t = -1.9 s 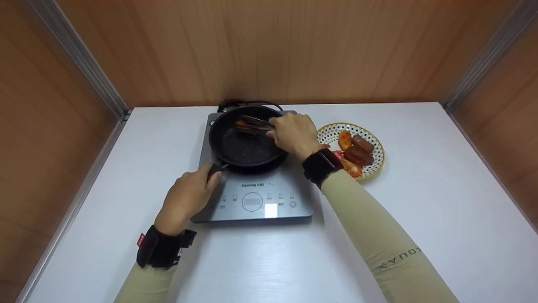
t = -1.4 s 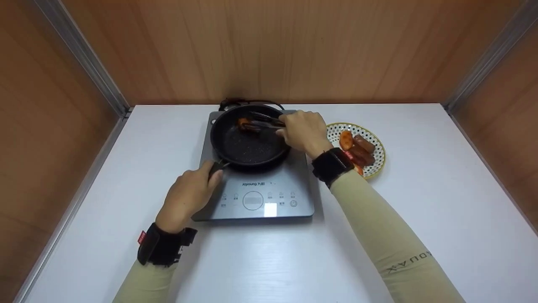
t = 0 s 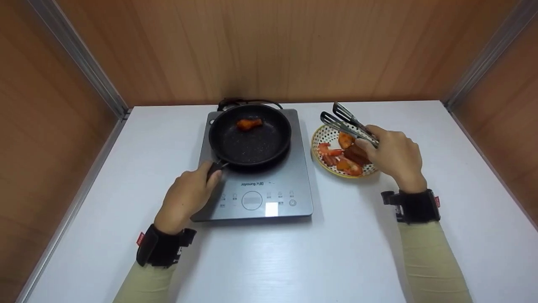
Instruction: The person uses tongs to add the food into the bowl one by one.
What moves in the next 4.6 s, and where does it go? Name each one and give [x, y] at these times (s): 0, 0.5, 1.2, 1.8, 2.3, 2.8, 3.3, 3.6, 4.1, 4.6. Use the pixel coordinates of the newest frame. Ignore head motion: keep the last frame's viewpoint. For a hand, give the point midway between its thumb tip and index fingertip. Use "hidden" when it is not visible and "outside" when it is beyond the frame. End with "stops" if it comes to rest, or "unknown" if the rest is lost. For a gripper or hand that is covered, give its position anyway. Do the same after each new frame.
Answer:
metal tongs: [350, 125] [363, 130] [357, 140] stops
right hand: [357, 134] [369, 139] [364, 149] [360, 149] stops

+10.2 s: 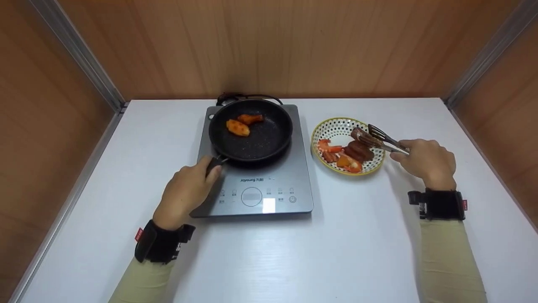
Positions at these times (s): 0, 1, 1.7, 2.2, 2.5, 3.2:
metal tongs: [382, 140] [372, 139] [372, 138] [371, 134] [368, 127] [319, 125]
brown sausage: [361, 136] [355, 134] [354, 133] [352, 126] [344, 118] [290, 117]
right hand: [391, 150] [381, 148] [379, 147] [378, 142] [375, 137] [328, 132]

